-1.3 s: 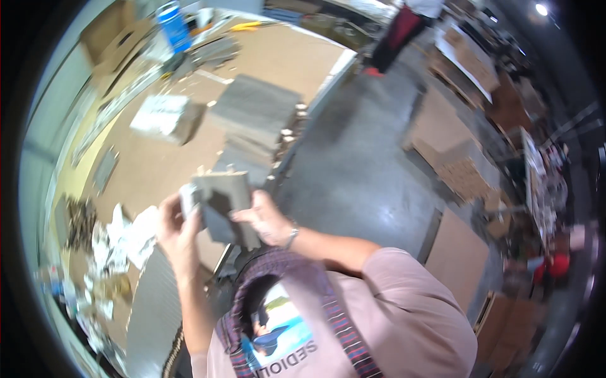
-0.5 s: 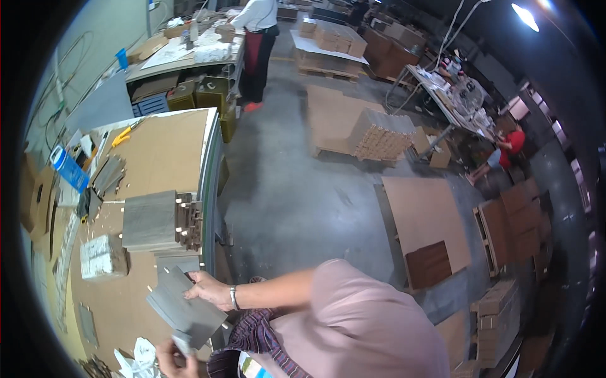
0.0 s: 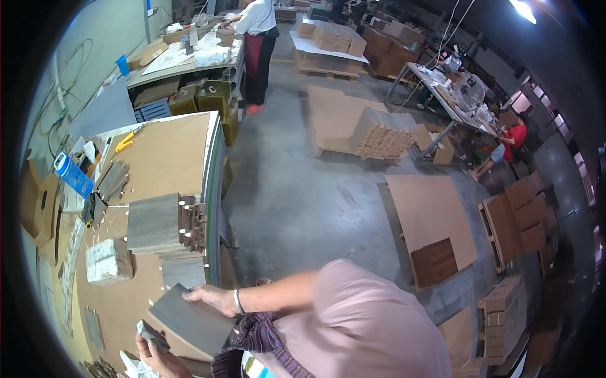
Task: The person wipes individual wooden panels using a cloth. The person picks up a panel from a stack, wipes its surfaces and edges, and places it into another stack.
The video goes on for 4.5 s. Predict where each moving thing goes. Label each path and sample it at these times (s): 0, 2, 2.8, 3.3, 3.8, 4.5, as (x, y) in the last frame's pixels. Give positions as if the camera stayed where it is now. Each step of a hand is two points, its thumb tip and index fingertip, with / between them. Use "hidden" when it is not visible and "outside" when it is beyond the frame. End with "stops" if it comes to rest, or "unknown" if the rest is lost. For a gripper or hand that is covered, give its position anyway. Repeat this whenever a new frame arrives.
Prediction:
small grey folded wiping pad: (151, 335) (154, 322) (176, 356) outside outside (180, 366)
grey wooden panel with dowels: (192, 321) (193, 318) (191, 279) (182, 277) stops
grey wooden panel with dowels: hidden hidden hidden (198, 359) (196, 350) (181, 331)
left hand: (151, 337)/(143, 326) (157, 324)/(145, 320) (179, 358)/(168, 357) outside outside (173, 371)/(167, 358)
right hand: (185, 298)/(182, 305) (194, 300)/(182, 302) (183, 289)/(162, 282) (187, 367)/(186, 357) (192, 347)/(192, 344) (180, 312)/(176, 329)

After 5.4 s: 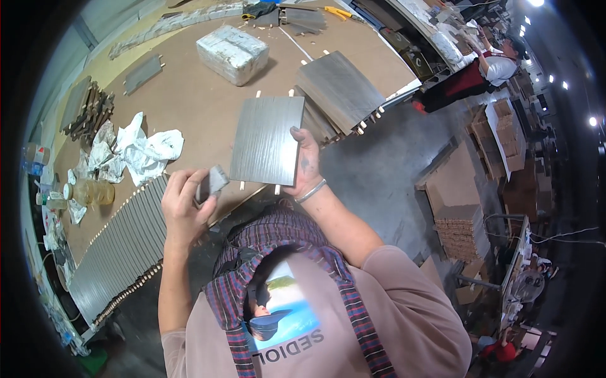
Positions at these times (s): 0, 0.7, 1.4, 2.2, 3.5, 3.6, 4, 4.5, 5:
small grey folded wiping pad: (212, 183) (200, 121) (188, 147) (232, 174) (207, 202) (201, 211) (172, 236) (185, 224) (218, 211)
grey wooden panel with dowels: (267, 141) (238, 188) (253, 179) (279, 170) (292, 135) stops
grey wooden panel with dowels: hidden hidden hidden hidden hidden hidden (217, 167) (230, 167) (204, 185)
left hand: (214, 196)/(207, 172) (201, 133)/(192, 113) (196, 158)/(185, 144) (230, 180)/(227, 160) (214, 209)/(196, 195) (208, 216)/(188, 205) (181, 240)/(166, 237) (193, 230)/(179, 224) (217, 218)/(207, 201)
right hand: (291, 129)/(262, 124) (259, 162)/(231, 167) (272, 176)/(247, 168) (274, 148)/(246, 154) (215, 164)/(212, 153) (207, 168)/(201, 169) (195, 148)/(192, 158) (211, 158)/(209, 161) (202, 169)/(211, 162)

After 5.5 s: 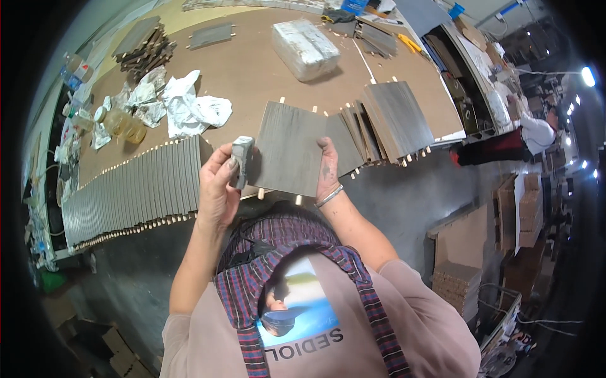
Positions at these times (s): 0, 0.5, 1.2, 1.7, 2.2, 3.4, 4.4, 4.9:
small grey folded wiping pad: (241, 161) (276, 180) (274, 144) (212, 212) (141, 227) (143, 278) (171, 324) (197, 335)
grey wooden panel with dowels: (289, 149) (293, 134) (280, 144) (254, 188) (212, 245) (179, 286) (190, 307) (179, 281)
left hand: (232, 160)/(242, 145) (263, 192)/(270, 167) (270, 153)/(257, 129) (221, 220)/(204, 201) (140, 237)/(135, 218) (145, 280)/(142, 275) (170, 329)/(169, 324) (194, 336)/(197, 335)
right hand: (317, 136)/(290, 130) (334, 110)/(296, 102) (300, 158)/(265, 143) (271, 155)/(248, 163) (213, 225)/(202, 211) (172, 281)/(168, 263) (185, 308)/(182, 298) (176, 283)/(174, 273)

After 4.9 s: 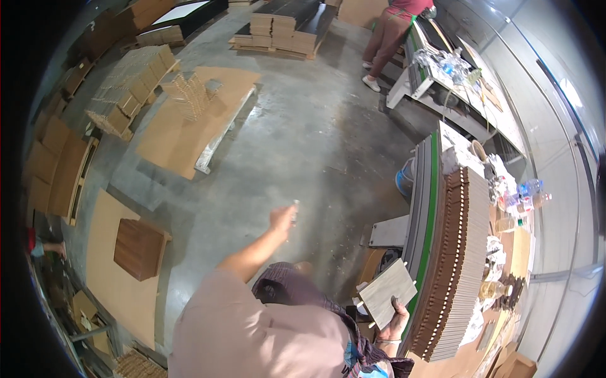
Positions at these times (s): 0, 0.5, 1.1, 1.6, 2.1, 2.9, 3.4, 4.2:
small grey folded wiping pad: (294, 212) (270, 184) (385, 264) (370, 255) (358, 245) (294, 180) (278, 167) (427, 333)
grey wooden panel with dowels: (388, 294) (384, 309) (389, 294) (377, 282) (375, 293) (391, 293) (382, 300) (406, 347)
left hand: (295, 206)/(294, 211) (271, 178)/(268, 183) (388, 257)/(391, 255) (368, 251)/(372, 250) (352, 236)/(357, 237) (291, 175)/(287, 176) (283, 163)/(280, 165) (420, 326)/(440, 331)
right hand: (395, 301)/(394, 289) (392, 317)/(389, 307) (396, 303)/(395, 289) (383, 290)/(384, 277) (382, 300)/(380, 288) (396, 299)/(393, 288) (388, 308)/(388, 298) (407, 357)/(420, 345)

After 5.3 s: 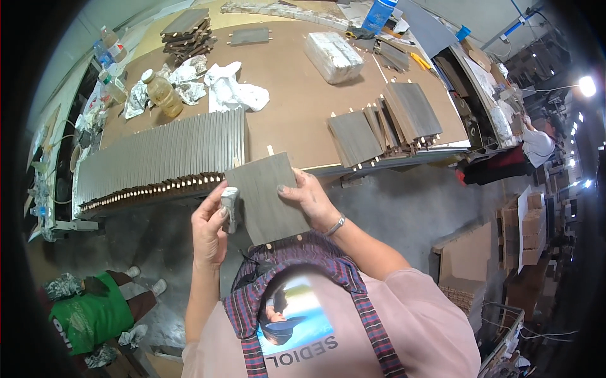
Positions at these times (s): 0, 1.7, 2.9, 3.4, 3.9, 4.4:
small grey folded wiping pad: (229, 208) (264, 203) (257, 202) (230, 203) (180, 232) (149, 256)
grey wooden panel with dowels: (268, 198) (294, 185) (267, 198) (257, 219) (215, 251) (198, 240)
left hand: (225, 208)/(225, 185) (262, 207)/(265, 188) (256, 215)/(256, 193) (234, 217)/(224, 197) (191, 237)/(173, 231) (153, 255)/(148, 252)
right hand: (278, 190)/(271, 174) (302, 179)/(296, 171) (311, 166)/(300, 132) (274, 203)/(266, 197) (217, 231)/(215, 231) (208, 230)/(207, 228)

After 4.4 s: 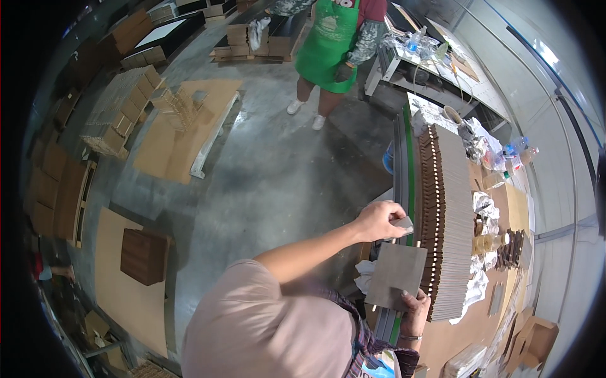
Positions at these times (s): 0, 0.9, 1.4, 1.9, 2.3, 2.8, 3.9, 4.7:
small grey folded wiping pad: (401, 224) (392, 277) (389, 282) (384, 281) (376, 264) (374, 254) (311, 183) (281, 146)
grey wooden panel with dowels: (397, 276) (408, 279) (403, 285) (394, 283) (383, 266) (380, 255) (321, 188) (289, 153)
left hand: (404, 232)/(403, 222) (391, 281)/(399, 278) (388, 285)/(396, 282) (383, 283)/(390, 280) (373, 267)/(382, 263) (371, 256)/(379, 251) (306, 186)/(318, 184) (277, 145)/(288, 147)
right hand: (407, 293)/(403, 287) (424, 284)/(425, 273) (439, 278)/(434, 283) (431, 264)/(436, 258) (408, 234)/(410, 238) (411, 223)/(410, 232) (340, 166)/(341, 159) (315, 131)/(315, 131)

